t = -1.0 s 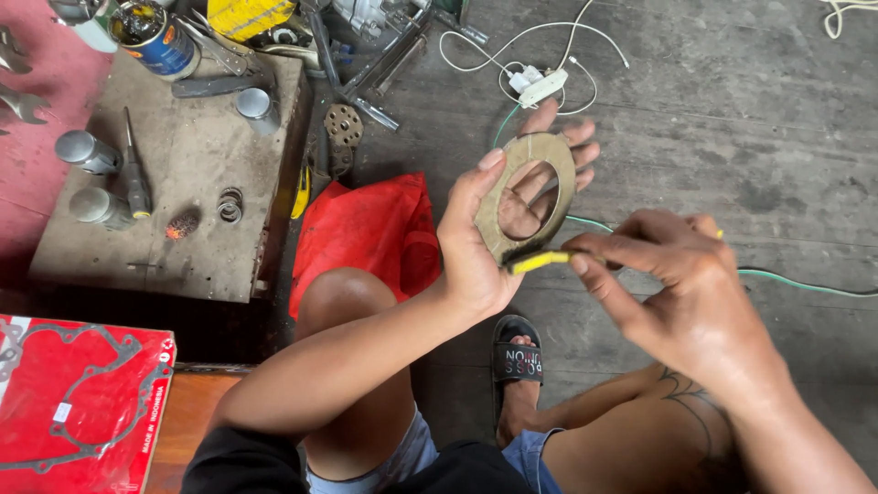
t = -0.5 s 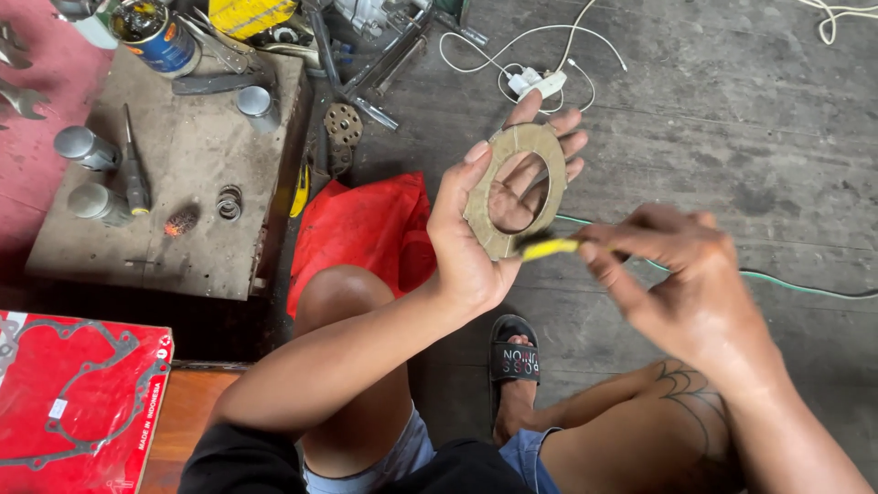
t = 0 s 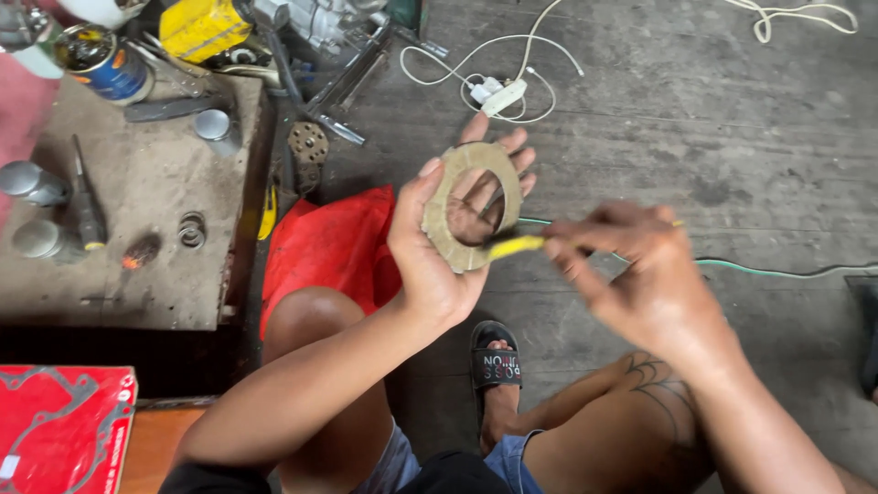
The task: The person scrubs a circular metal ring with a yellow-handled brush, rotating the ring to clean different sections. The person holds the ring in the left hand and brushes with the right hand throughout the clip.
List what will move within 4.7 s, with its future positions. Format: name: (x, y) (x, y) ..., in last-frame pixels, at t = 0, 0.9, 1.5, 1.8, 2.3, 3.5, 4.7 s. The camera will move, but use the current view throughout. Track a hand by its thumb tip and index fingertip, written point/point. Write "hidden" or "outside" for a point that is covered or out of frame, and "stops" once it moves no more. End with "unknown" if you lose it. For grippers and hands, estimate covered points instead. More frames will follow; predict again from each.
tan metal clutch ring: (472, 206) (472, 209) (479, 213) (462, 204) hidden (459, 209) (426, 291)
yellow-handled brush: (554, 242) (551, 256) (578, 227) (584, 215) (562, 199) (649, 202) (518, 234)
left hand: (436, 168)/(487, 120) (432, 170)/(486, 125) (441, 172)/(495, 130) (446, 182)/(480, 113) (616, 368)/(635, 210) (394, 140)/(511, 107) (383, 221)/(467, 193)
right hand: (547, 251)/(541, 241) (544, 268)/(533, 251) (578, 241)/(567, 219) (583, 246)/(571, 193) (562, 223)/(547, 188) (665, 208)/(629, 209) (540, 239)/(511, 233)

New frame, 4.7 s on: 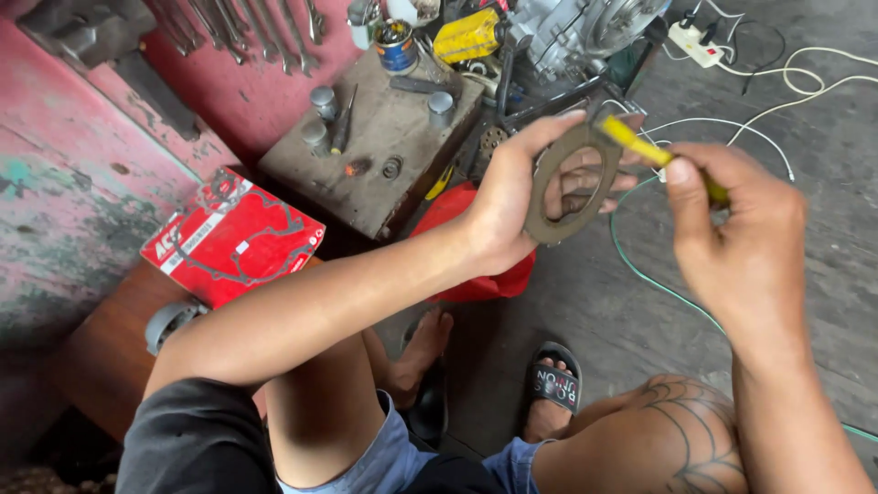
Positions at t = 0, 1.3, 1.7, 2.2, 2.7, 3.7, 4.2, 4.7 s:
tan metal clutch ring: (572, 185) (557, 185) (564, 187) (572, 181) (565, 179) (592, 190) (599, 200) (597, 203)
yellow-handled brush: (661, 159) (619, 198) (594, 209) (631, 185) (625, 196) hidden hidden (630, 261)
left hand: (572, 115)/(635, 125) (576, 130)/(629, 146) (576, 133)/(633, 153) (590, 131)/(630, 140) (579, 125)/(602, 148) (608, 135)/(618, 161) (615, 142)/(627, 169) (618, 134)/(659, 164)
right hand: (677, 162)/(655, 162) (625, 205)/(621, 185) (604, 227)/(591, 203) (639, 188)/(628, 172) (635, 197)/(612, 193) unknown

